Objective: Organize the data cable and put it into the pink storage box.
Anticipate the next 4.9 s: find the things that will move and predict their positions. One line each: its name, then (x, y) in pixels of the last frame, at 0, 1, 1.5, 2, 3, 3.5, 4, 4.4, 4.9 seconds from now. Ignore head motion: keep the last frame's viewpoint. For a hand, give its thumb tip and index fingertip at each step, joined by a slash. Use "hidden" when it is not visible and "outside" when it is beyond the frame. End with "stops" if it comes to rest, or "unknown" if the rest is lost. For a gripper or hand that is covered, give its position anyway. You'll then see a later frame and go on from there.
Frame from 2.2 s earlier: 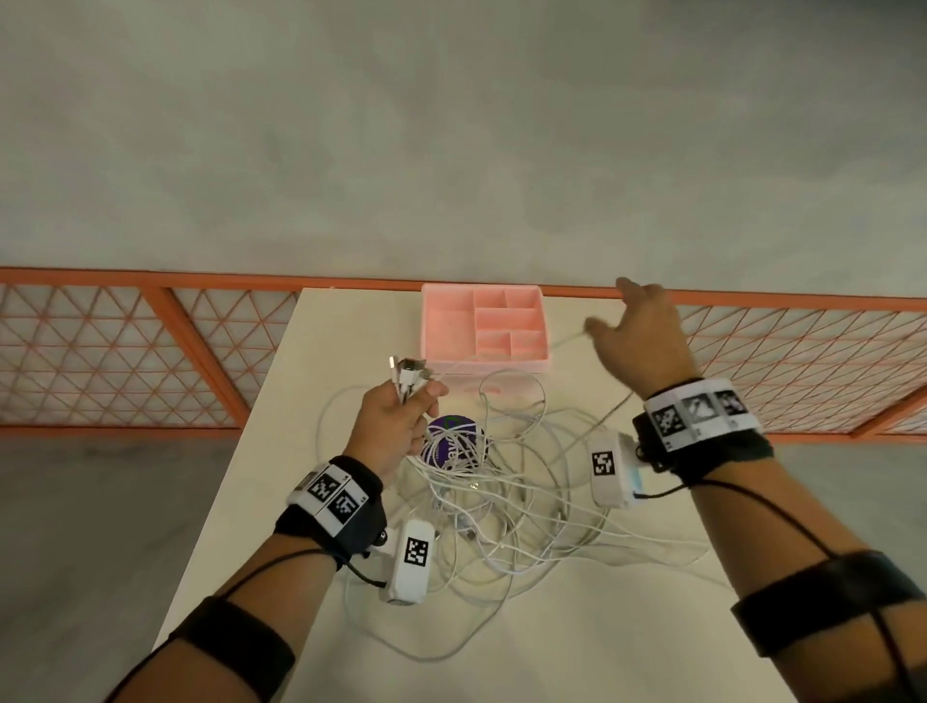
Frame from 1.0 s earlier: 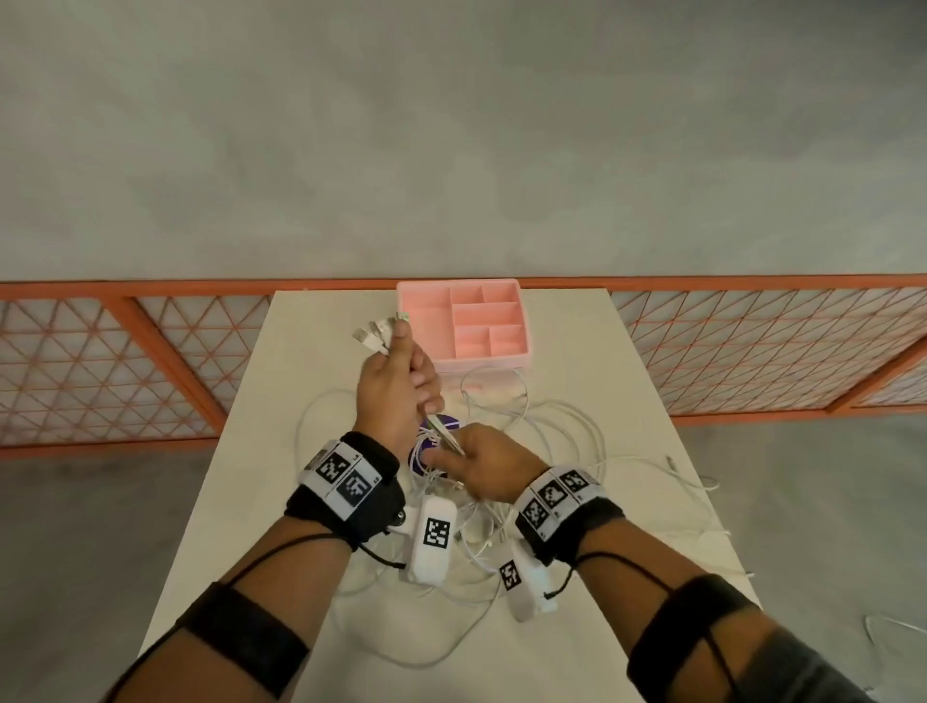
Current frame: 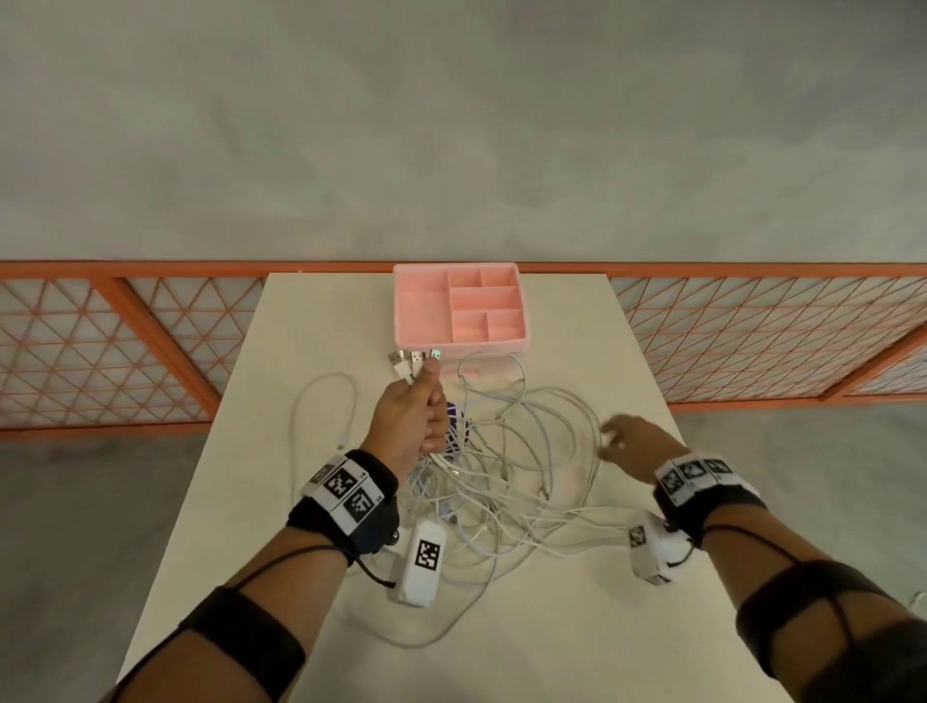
bunch of white data cables: (478, 496) (436, 497) (418, 525) (411, 512) (420, 495) (425, 504) (428, 492) (426, 498) (434, 495)
left hand: (434, 358)/(430, 402) (389, 420)/(388, 448) (374, 442)/(374, 473) (375, 414)/(386, 443) (384, 411)/(392, 431) (385, 403)/(408, 430) (356, 397)/(371, 418) (398, 419)/(391, 436) (419, 415)/(418, 412)
right hand: (597, 454)/(603, 435) (429, 404)/(420, 406) (445, 492)/(447, 489) (413, 415)/(419, 424) (422, 384)/(418, 366) (402, 428)/(397, 425) (443, 461)/(445, 461) (423, 400)/(424, 395) (421, 447)/(428, 452)

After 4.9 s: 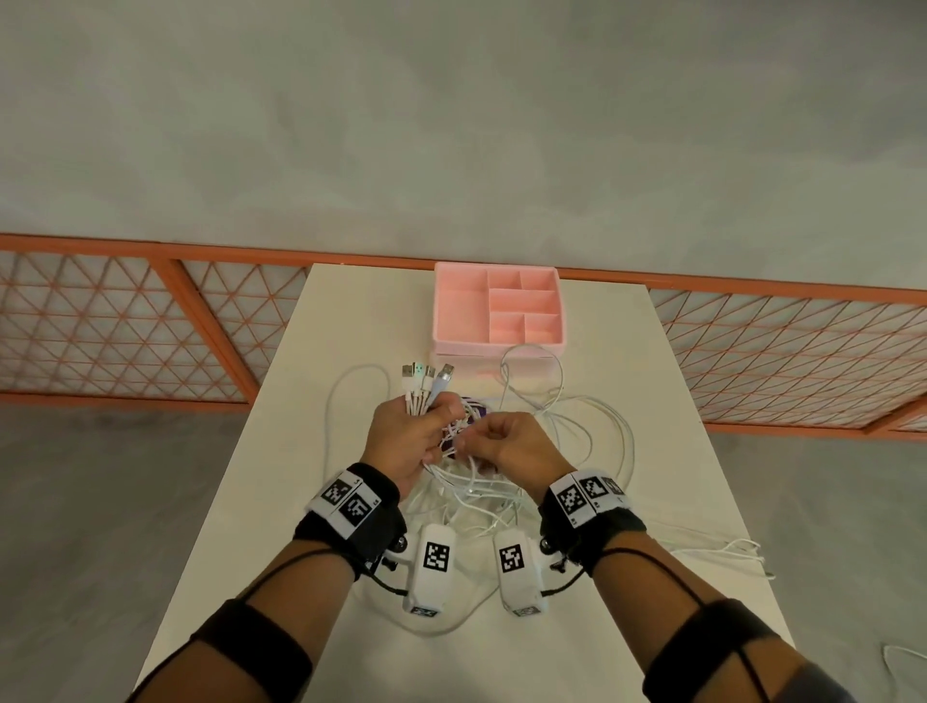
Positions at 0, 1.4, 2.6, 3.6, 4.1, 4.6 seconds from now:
bunch of white data cables: (466, 490) (480, 461) (487, 474) (494, 489) (498, 489) (509, 462)
left hand: (456, 409)/(457, 407) (454, 365)/(457, 374) (456, 382)/(460, 392) (492, 396)/(488, 414) (440, 381)/(448, 411) (480, 323)/(487, 360)
right hand: (456, 442)/(462, 447) (589, 283)/(576, 306) (643, 177)/(620, 200) (518, 385)/(523, 406) (804, 359)/(785, 366) (493, 421)/(497, 392)

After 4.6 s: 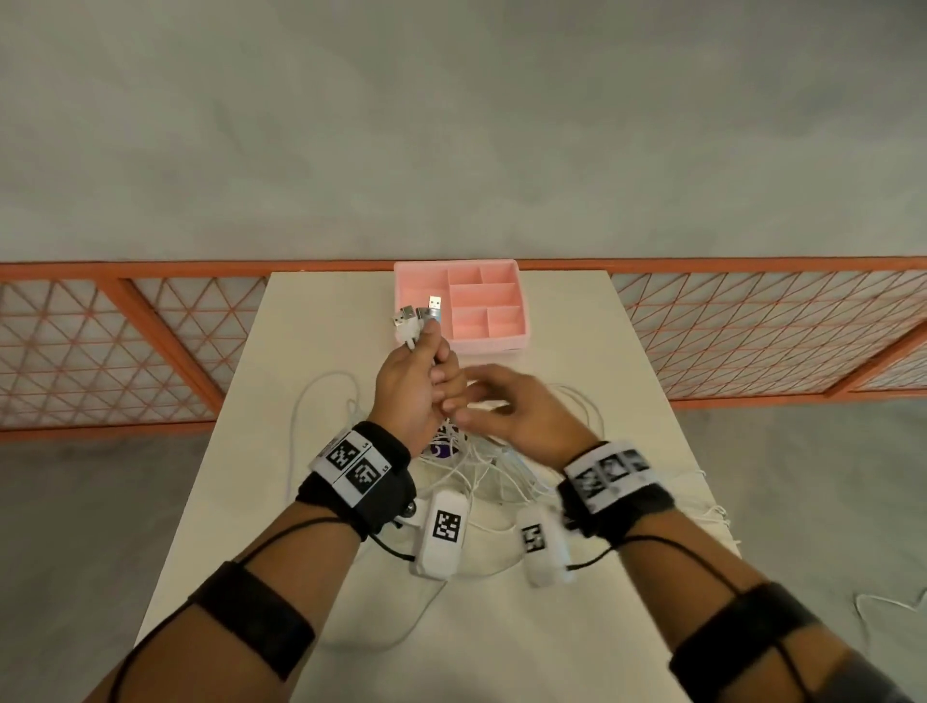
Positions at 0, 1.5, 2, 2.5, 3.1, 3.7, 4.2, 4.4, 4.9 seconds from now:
bunch of white data cables: (471, 457) (450, 503) (435, 503) (437, 523) (419, 512) (396, 517) (434, 477) (439, 464) (451, 481)
left hand: (431, 321)/(441, 357) (447, 432)/(463, 441) (411, 395)/(423, 420) (332, 431)/(342, 461) (350, 417)/(358, 451) (348, 424)/(354, 459) (371, 377)/(379, 406) (382, 367)/(394, 390) (423, 381)/(419, 407)
right hand: (452, 417)/(456, 388) (412, 400)/(404, 388) (400, 453)/(408, 423) (495, 547)/(529, 556) (419, 403)/(415, 406) (405, 409)/(412, 421) (457, 285)/(447, 276) (452, 323)/(445, 307) (444, 392)/(441, 395)

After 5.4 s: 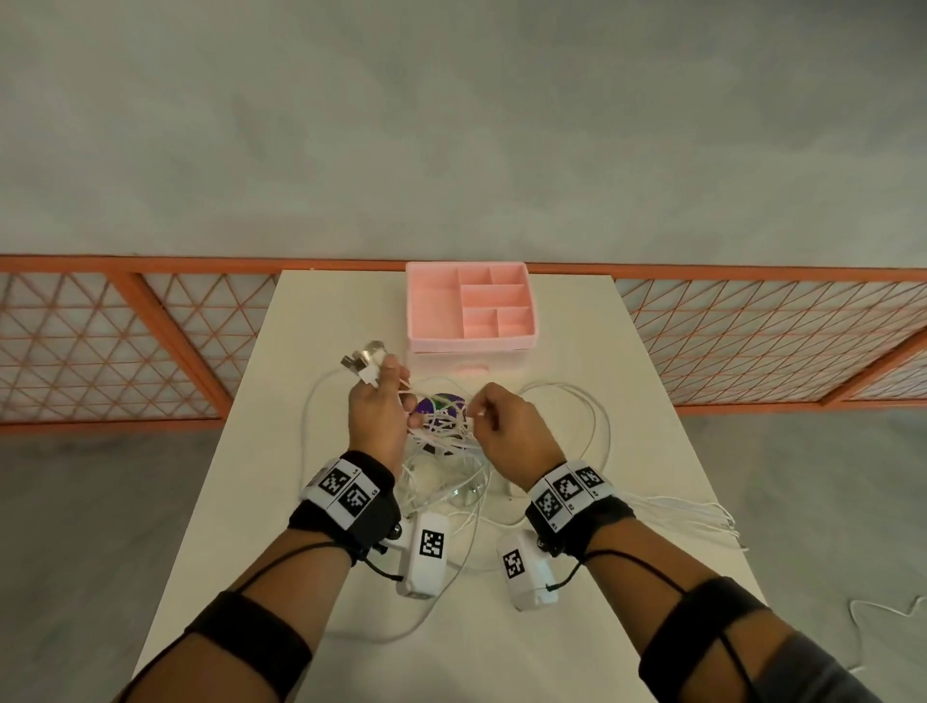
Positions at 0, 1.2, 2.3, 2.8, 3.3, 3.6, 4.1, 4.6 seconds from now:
bunch of white data cables: (456, 446) (461, 437) (458, 466) (469, 471) (468, 470) (473, 471) (478, 467) (495, 464)
left hand: (389, 356)/(407, 380) (338, 293)/(360, 325) (434, 363)/(444, 378) (458, 368)/(461, 395) (442, 365)/(446, 382) (460, 370)/(462, 393) (381, 351)/(397, 376) (426, 337)/(440, 364)
right hand: (478, 420)/(471, 419) (536, 416)/(538, 420) (514, 303)/(492, 298) (479, 331)/(484, 366) (583, 312)/(568, 276) (485, 371)/(483, 385) (756, 401)/(742, 405) (668, 378)/(662, 387)

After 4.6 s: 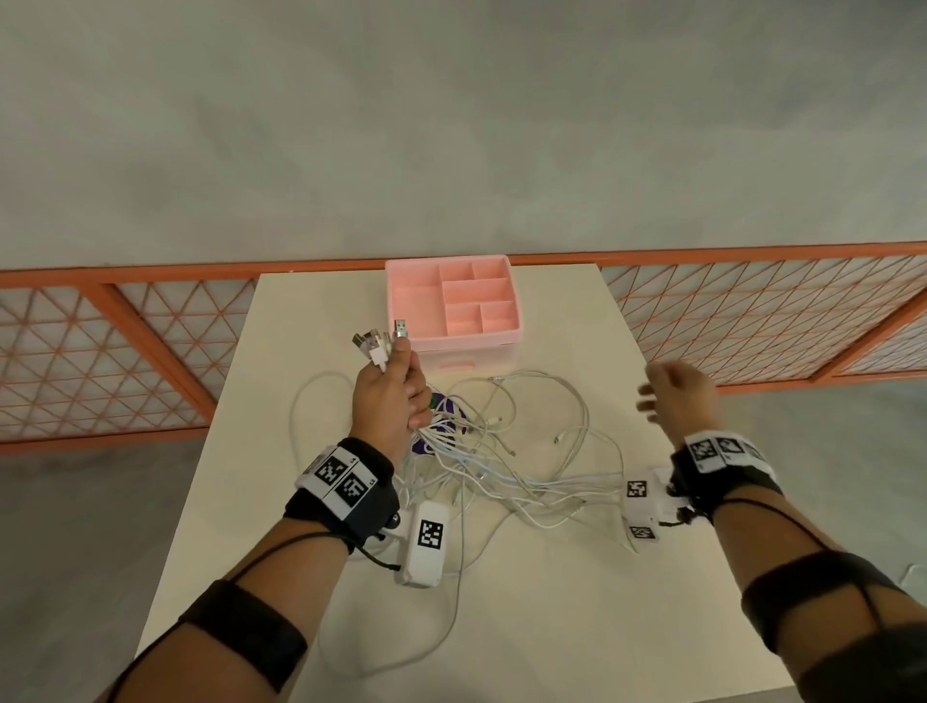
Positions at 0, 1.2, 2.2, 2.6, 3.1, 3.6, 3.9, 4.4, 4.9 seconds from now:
bunch of white data cables: (478, 467) (472, 400) (486, 383) (471, 412) (481, 433) (489, 437) (486, 436) (491, 439) (469, 412)
left hand: (401, 339)/(417, 367) (300, 302)/(326, 326) (271, 306)/(298, 330) (240, 299)/(270, 323) (265, 302)/(291, 328) (276, 305)/(302, 330) (286, 309)/(311, 336) (374, 319)/(393, 348) (397, 291)/(418, 322)
right hand: (652, 368)/(647, 377) (627, 416)/(653, 438) (680, 385)/(690, 397) (702, 461)/(713, 458) (714, 486)/(724, 472) (735, 491)/(727, 492) (758, 480)/(742, 462) (535, 477)/(533, 489) (477, 426)/(491, 438)

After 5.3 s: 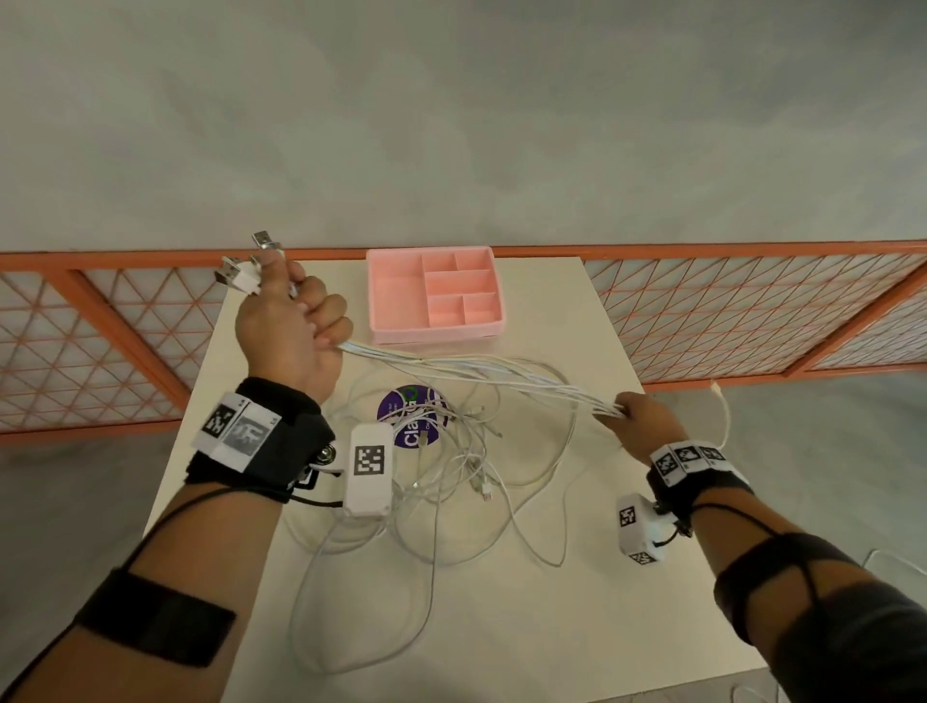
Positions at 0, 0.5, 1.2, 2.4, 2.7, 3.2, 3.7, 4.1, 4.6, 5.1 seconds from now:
bunch of white data cables: (463, 371) (482, 411) (458, 511) (442, 483) (449, 483) (441, 491) (439, 505) (424, 470) (434, 453) (451, 470)
left hand: (266, 250)/(300, 280) (336, 300)/(355, 330) (419, 394)/(418, 425) (408, 380)/(412, 393) (412, 380)/(415, 398) (417, 386)/(426, 392) (386, 398)/(397, 418) (381, 370)/(405, 387) (324, 362)/(344, 378) (311, 356)/(333, 373)
right hand: (599, 413)/(618, 430) (710, 437)/(710, 445) (562, 440)/(559, 447) (523, 197)/(510, 215) (510, 321)/(492, 269) (434, 346)/(436, 368) (470, 293)/(459, 305) (406, 413)/(398, 417) (492, 429)/(485, 444) (738, 437)/(717, 438)

